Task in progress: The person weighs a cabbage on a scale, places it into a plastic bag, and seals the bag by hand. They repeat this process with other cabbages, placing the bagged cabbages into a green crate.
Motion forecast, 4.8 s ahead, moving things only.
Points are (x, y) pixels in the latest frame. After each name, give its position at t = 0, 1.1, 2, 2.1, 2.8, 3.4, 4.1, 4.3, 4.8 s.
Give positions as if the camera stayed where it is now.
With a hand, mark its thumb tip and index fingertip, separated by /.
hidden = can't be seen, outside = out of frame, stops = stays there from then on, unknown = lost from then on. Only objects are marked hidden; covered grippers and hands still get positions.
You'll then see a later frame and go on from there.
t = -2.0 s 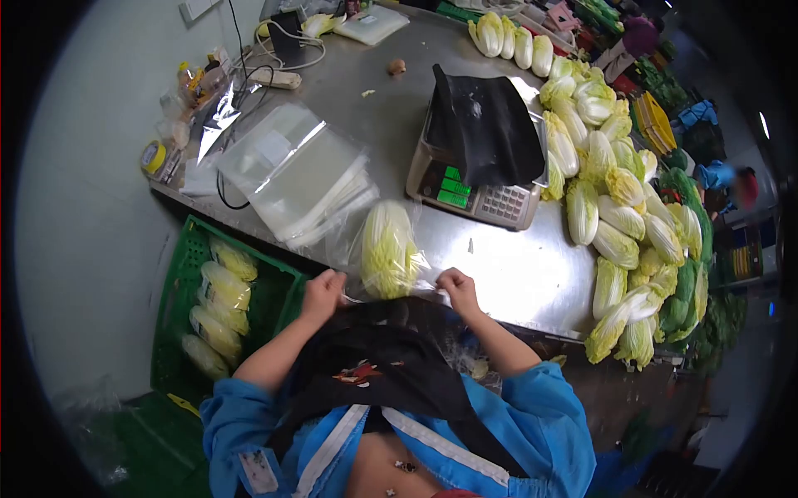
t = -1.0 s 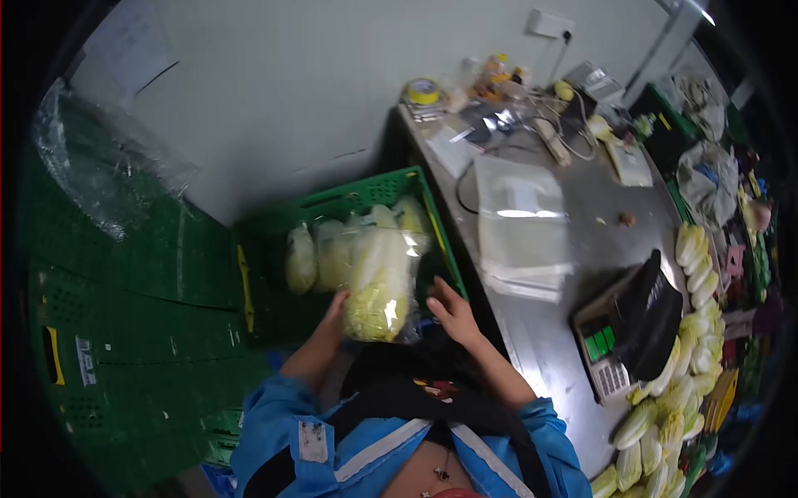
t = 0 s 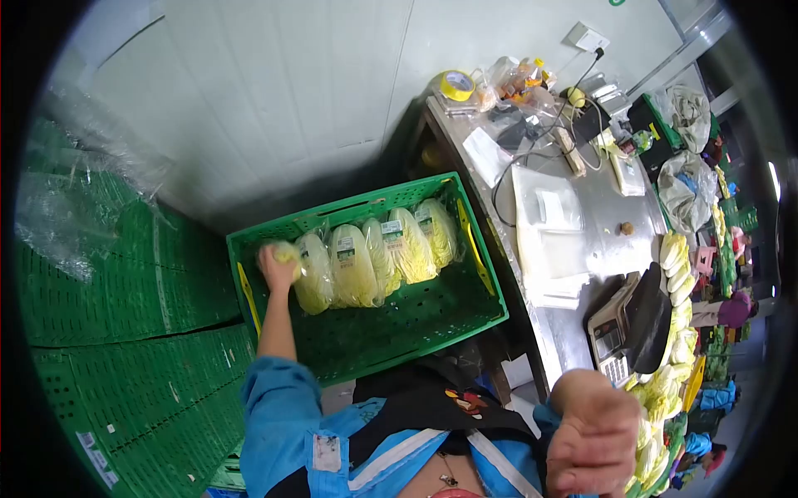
bagged single napa cabbage: (282, 259) (282, 283) stops
black flexible sheet: (647, 319) (647, 319) (647, 319) (647, 331) (641, 334) (632, 340) stops
large yellow napa cabbage: (661, 412) (661, 412) (661, 412) (661, 412) (661, 412) (669, 411) (654, 344) stops
left hand: (292, 262)/(275, 248) (426, 269)/(426, 247) (661, 327)/(669, 331) (652, 336)/(654, 340) (649, 353)/(654, 357) (647, 358)/(653, 360) (652, 356)/(655, 357) (652, 359)/(655, 358) (616, 371)/(618, 368)
right hand: (549, 496)/outside (537, 376)/(538, 369) (665, 447)/(662, 444) (667, 439)/(666, 438) (671, 433)/(669, 429) (662, 407)/(679, 403) (660, 356)/(656, 355) (672, 377)/(671, 379) (687, 375)/(687, 372)

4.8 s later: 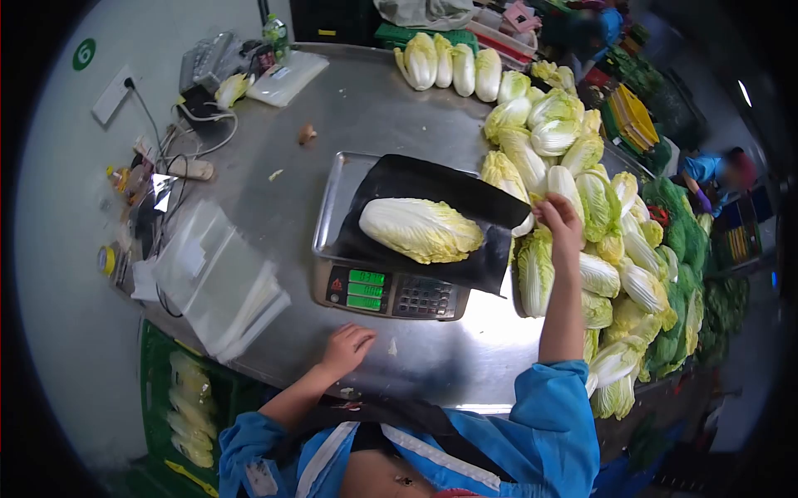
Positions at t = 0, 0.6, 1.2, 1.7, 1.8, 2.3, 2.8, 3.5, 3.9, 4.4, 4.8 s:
large yellow napa cabbage: (421, 229) (449, 227) (457, 250) (450, 251) (452, 250) (449, 253) (424, 247) (438, 244) (428, 241) stops
slim yellow napa cabbage: hidden (632, 247) (615, 238) (522, 196) (467, 192) (435, 199) stops
yellow cabbage leaf: hidden hidden hidden hidden hidden hidden (346, 172) (448, 247) (300, 173) (480, 367) (729, 326)
left hand: (371, 339)/(371, 334) (411, 243)/(437, 197) (426, 301)/(440, 237) (419, 274)/(431, 223) (421, 277)/(436, 223) (421, 275)/(429, 226) (361, 199)/(362, 196) (413, 244)/(424, 217) (324, 189)/(321, 185) (429, 394)/(436, 373) (417, 366)/(422, 351)
right hand: (547, 205)/(546, 196) (550, 279)/(559, 271) (612, 237)/(626, 243) (546, 221)/(562, 199) (494, 207)/(501, 182) (486, 265)/(496, 250) (450, 246)/(466, 214) (460, 230)/(451, 231) (461, 244)/(457, 239) (489, 363)/(492, 339) (693, 329)/(688, 325)

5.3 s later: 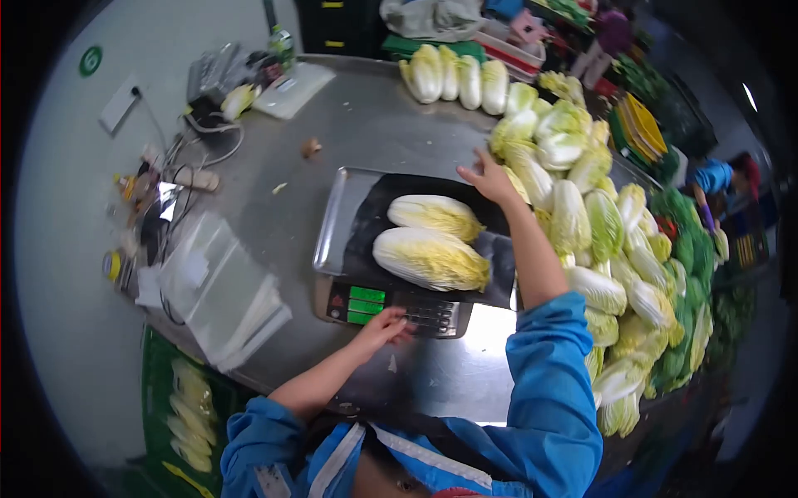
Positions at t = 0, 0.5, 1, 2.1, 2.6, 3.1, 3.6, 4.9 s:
black flexible sheet: (430, 239) (407, 370) (365, 404) (313, 356) (308, 369) (303, 336) (322, 357) (339, 243)
large yellow napa cabbage: (431, 259) (425, 396) (373, 437) (305, 394) (282, 385) (264, 365) hidden (298, 405)
slim yellow napa cabbage: (435, 215) (417, 359) (383, 413) (317, 362) (310, 380) (301, 363) hidden (330, 410)
clear plastic bag: hidden (201, 299) (229, 297) (270, 348) (272, 400) (249, 428) (275, 421) (290, 459)
left hand: (402, 322)/(405, 315) (392, 399)/(391, 386) (262, 316)/(254, 291) (271, 367)/(282, 356) (252, 400)/(274, 395) (231, 394)/(242, 397) (239, 374)/(258, 382) (289, 457)/(300, 457)
right hand: (460, 172)/(476, 154) (401, 413)/(425, 352) (352, 446)/(393, 419) (287, 383)/(330, 374) (317, 411)/(317, 400) (326, 400)/(332, 407) (341, 485)/(329, 490) (317, 497)/(317, 496)

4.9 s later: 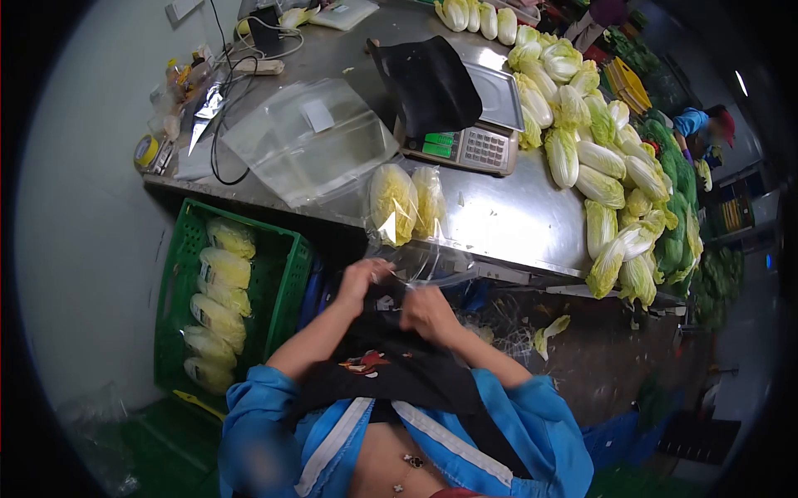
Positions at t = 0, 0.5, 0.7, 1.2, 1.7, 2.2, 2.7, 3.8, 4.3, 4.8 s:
black flexible sheet: (426, 85) (426, 85) (426, 85) (426, 85) (426, 85) (426, 85) (426, 85) (488, 110) (473, 120) (473, 120)
large yellow napa cabbage: (393, 204) (402, 194) (400, 196) (426, 163) (255, 206) (249, 255) hidden hidden hidden hidden
slim yellow napa cabbage: (428, 202) (438, 192) (440, 201) (460, 166) (293, 169) (255, 237) hidden hidden hidden hidden
slim pale green napa cabbage: (605, 269) (605, 269) (605, 269) (605, 269) (605, 269) (605, 269) (605, 269) (484, 91) (482, 96) (481, 105)
small green napa cabbage: (529, 128) (529, 128) (529, 128) (529, 128) (529, 128) (529, 128) (529, 128) (529, 128) (522, 112) (523, 77)
clear plastic bag: (409, 224) (412, 208) (411, 205) (433, 180) (278, 210) (261, 252) hidden hidden hidden hidden
left hand: (380, 268)/(390, 272) (385, 262)/(387, 239) (360, 207)/(361, 225) (410, 193)/(406, 178) (251, 256)/(266, 246) (264, 249)/(250, 255) (254, 241)/(238, 239) (497, 116)/(501, 111) (484, 100)/(503, 81) (487, 115)/(502, 95)
right hand: (411, 321)/(414, 318) (452, 261)/(448, 247) (452, 214)/(449, 233) (446, 200)/(460, 185) (359, 229)/(348, 209) (418, 246)/(405, 241) (545, 398)/(554, 396) (499, 107)/(495, 81) (530, 127)/(531, 109) (543, 86)/(547, 69)

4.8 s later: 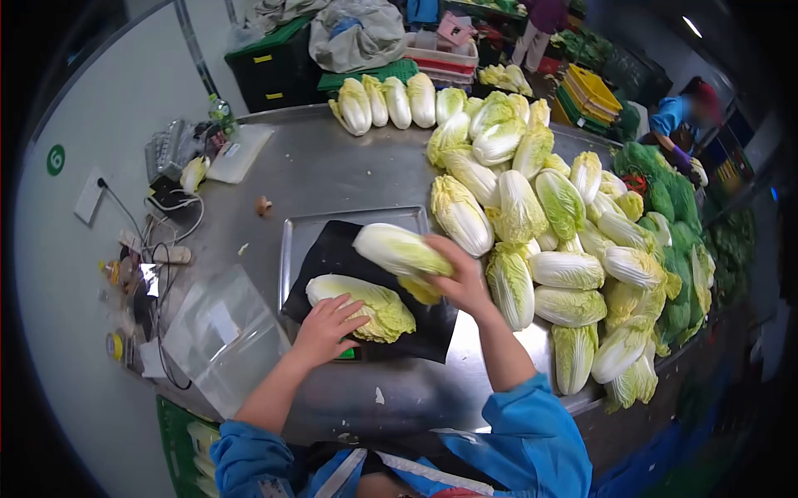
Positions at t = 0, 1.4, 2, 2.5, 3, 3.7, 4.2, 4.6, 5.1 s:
black flexible sheet: (372, 293) (395, 389) (372, 425) (330, 410) (317, 417) (281, 366) (364, 236) (342, 241) (342, 241)
slim pale green napa cabbage: (362, 308) hidden (347, 442) (294, 417) (290, 427) (263, 379) (280, 437) (297, 447) (298, 446)
small green napa cabbage: (403, 256) (394, 393) (374, 441) (316, 417) (307, 422) (288, 385) (308, 437) (325, 444) (326, 445)
clear plastic bag: (228, 336) (228, 336) (257, 366) (285, 362) (294, 398) (279, 395) (305, 445) (316, 454) (315, 456)
left hand: (355, 347)/(367, 314) (371, 414)/(377, 403) (259, 385)/(260, 382) (267, 411)/(275, 398) (266, 436)/(268, 437) (216, 413)/(233, 419) (269, 473)/(278, 476) outside outside/(295, 490)
right hand: (430, 276)/(430, 241) (376, 436)/(383, 371) (353, 469)/(379, 448) (302, 447)/(331, 429) (325, 435)/(337, 435) (266, 483)/(266, 471) (368, 417)/(360, 415) outside outside

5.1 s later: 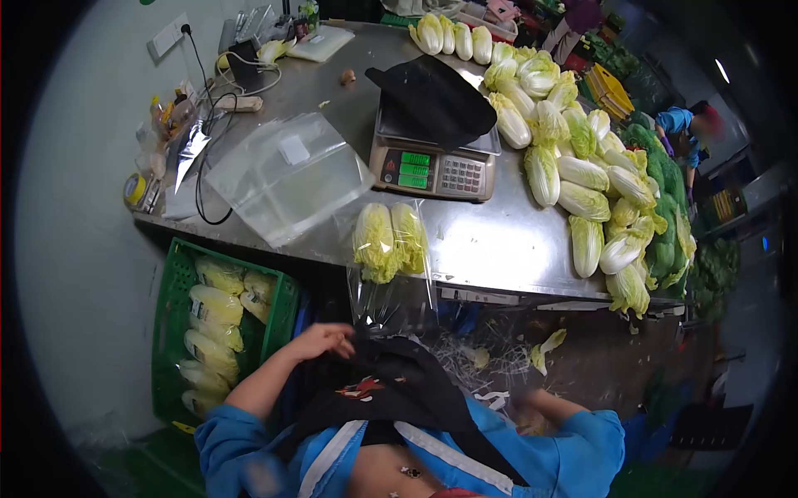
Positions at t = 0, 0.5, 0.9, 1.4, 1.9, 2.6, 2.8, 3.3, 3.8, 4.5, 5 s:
black flexible sheet: (434, 100) (434, 100) (434, 100) (434, 100) (434, 100) (434, 100) (434, 100) (434, 100) (434, 100) (447, 122) (464, 114)
slim pale green napa cabbage: (375, 242) (376, 243) (389, 227) (298, 268) (247, 335) (235, 340) (243, 329) hidden hidden hidden hidden
small green napa cabbage: (409, 238) (413, 245) (422, 228) (321, 238) (247, 318) (241, 330) (248, 318) hidden hidden hidden hidden
large pale napa cabbage: (549, 124) (549, 124) (549, 124) (549, 124) (549, 124) (549, 124) (549, 124) (549, 124) (549, 124) (553, 125) (463, 113)
clear plastic bag: (390, 255) (393, 245) (404, 232) (311, 257) (249, 328) (240, 337) (248, 325) (242, 315) hidden hidden hidden
left hand: (346, 330)/(345, 317) (346, 251)/(352, 265) (397, 245)/(398, 224) (284, 279)/(297, 264) (246, 324)/(226, 337) (245, 338)/(237, 344) (265, 338)/(239, 335) (248, 318)/(226, 306) (392, 119)/(404, 86) (430, 124)/(438, 119) (462, 126)/(466, 123)
right hand: (505, 390)/(501, 380) (439, 253)/(435, 268) (439, 245)/(446, 244) (338, 245)/(340, 209) (210, 343)/(117, 255) (210, 283)/(167, 189) (192, 287)/(158, 236) (199, 242)/(175, 234) (491, 184)/(512, 155) (562, 123)/(573, 122) (496, 123)/(491, 95)

